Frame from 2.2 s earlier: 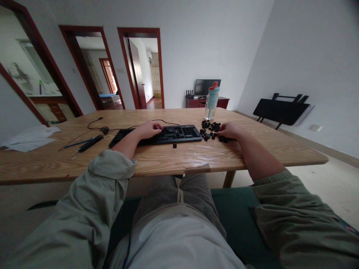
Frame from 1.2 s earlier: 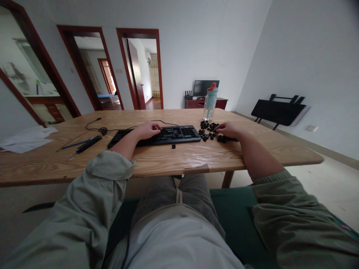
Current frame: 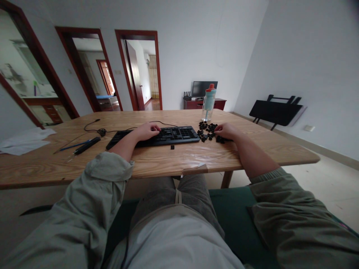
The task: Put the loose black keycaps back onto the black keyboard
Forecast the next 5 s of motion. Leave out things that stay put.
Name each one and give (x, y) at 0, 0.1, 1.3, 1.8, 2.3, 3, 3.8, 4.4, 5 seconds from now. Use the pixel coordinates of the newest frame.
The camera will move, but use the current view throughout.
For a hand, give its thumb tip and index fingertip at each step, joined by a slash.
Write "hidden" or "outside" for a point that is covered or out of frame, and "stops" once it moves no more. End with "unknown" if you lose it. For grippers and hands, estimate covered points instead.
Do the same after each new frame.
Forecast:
right hand: (215, 134)/(214, 134) (214, 135)/(215, 136) (216, 133)/(216, 134) (213, 134)/(214, 136) (215, 135)/(219, 137) (219, 138)/(218, 138) (216, 128)/(215, 128) (214, 126)/(213, 127) (213, 131)/(210, 128)

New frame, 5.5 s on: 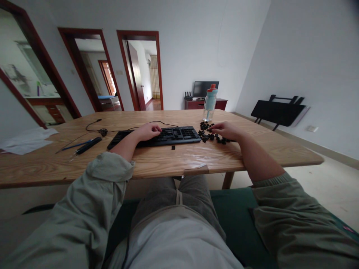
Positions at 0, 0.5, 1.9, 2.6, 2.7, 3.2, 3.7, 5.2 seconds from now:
right hand: (211, 132)/(208, 132) (210, 138)/(210, 139) (216, 139)/(218, 139) (211, 133)/(211, 134) (211, 134)/(211, 134) (213, 139)/(212, 140) (216, 140)/(215, 139) (215, 138)/(214, 137)

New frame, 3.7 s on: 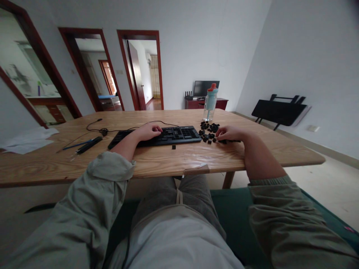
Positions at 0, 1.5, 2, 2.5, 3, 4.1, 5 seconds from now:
right hand: (216, 140)/(216, 139) (215, 138)/(215, 137) (223, 141)/(222, 138) (223, 142)/(221, 142) (225, 139)/(224, 144) (221, 140)/(219, 144) (224, 142)/(221, 140)

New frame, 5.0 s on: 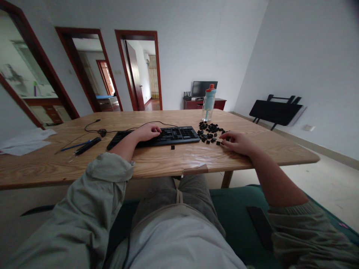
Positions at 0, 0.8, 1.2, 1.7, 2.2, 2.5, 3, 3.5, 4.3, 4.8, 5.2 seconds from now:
left hand: (160, 135)/(161, 134) (160, 135)/(161, 134) (160, 135)/(161, 134) (160, 135)/(161, 134) (160, 135)/(161, 134) (159, 125)/(160, 125) (136, 108)/(137, 106) (147, 116)/(147, 112) (149, 119)/(151, 116) (102, 110)/(104, 110) unknown

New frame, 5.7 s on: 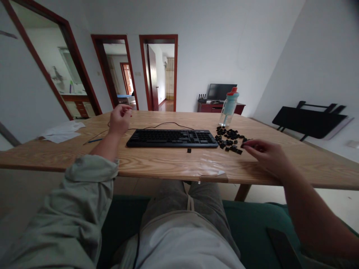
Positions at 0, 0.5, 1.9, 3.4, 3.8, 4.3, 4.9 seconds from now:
black keycap: (189, 150) (189, 150) (202, 144) (205, 155) stops
black keycap: hidden hidden hidden hidden (256, 147) (247, 150) (219, 147)
left hand: (132, 111)/(134, 110) (183, 132)/(183, 133) (212, 149)/(212, 144) (204, 158)/(207, 155) (203, 158)/(207, 156) stops
right hand: (242, 147)/(242, 147) (225, 151)/(223, 148) (212, 146)/(212, 143) (264, 149)/(262, 145) (257, 150)/(254, 147) (245, 154)/(243, 153) (221, 148)/(218, 149)

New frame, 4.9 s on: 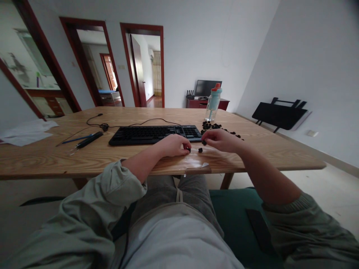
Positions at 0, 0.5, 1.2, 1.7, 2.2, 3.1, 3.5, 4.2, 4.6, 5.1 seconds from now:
black keycap: (189, 150) (188, 149) (188, 149) (187, 150) (185, 145) (179, 142) (183, 148) stops
black keycap: (204, 142) (194, 148) (193, 149) (192, 149) (189, 149) stops
left hand: (187, 152)/(190, 151) (186, 152)/(190, 150) (185, 152)/(190, 149) (185, 152)/(190, 150) (184, 151)/(188, 148) (184, 148)/(188, 146) (182, 151)/(183, 149) stops
right hand: (205, 143)/(203, 143) (195, 147)/(193, 149) (197, 150)/(191, 149) (196, 151)/(190, 150) (196, 147)/(192, 146) (192, 150)/(187, 147) stops

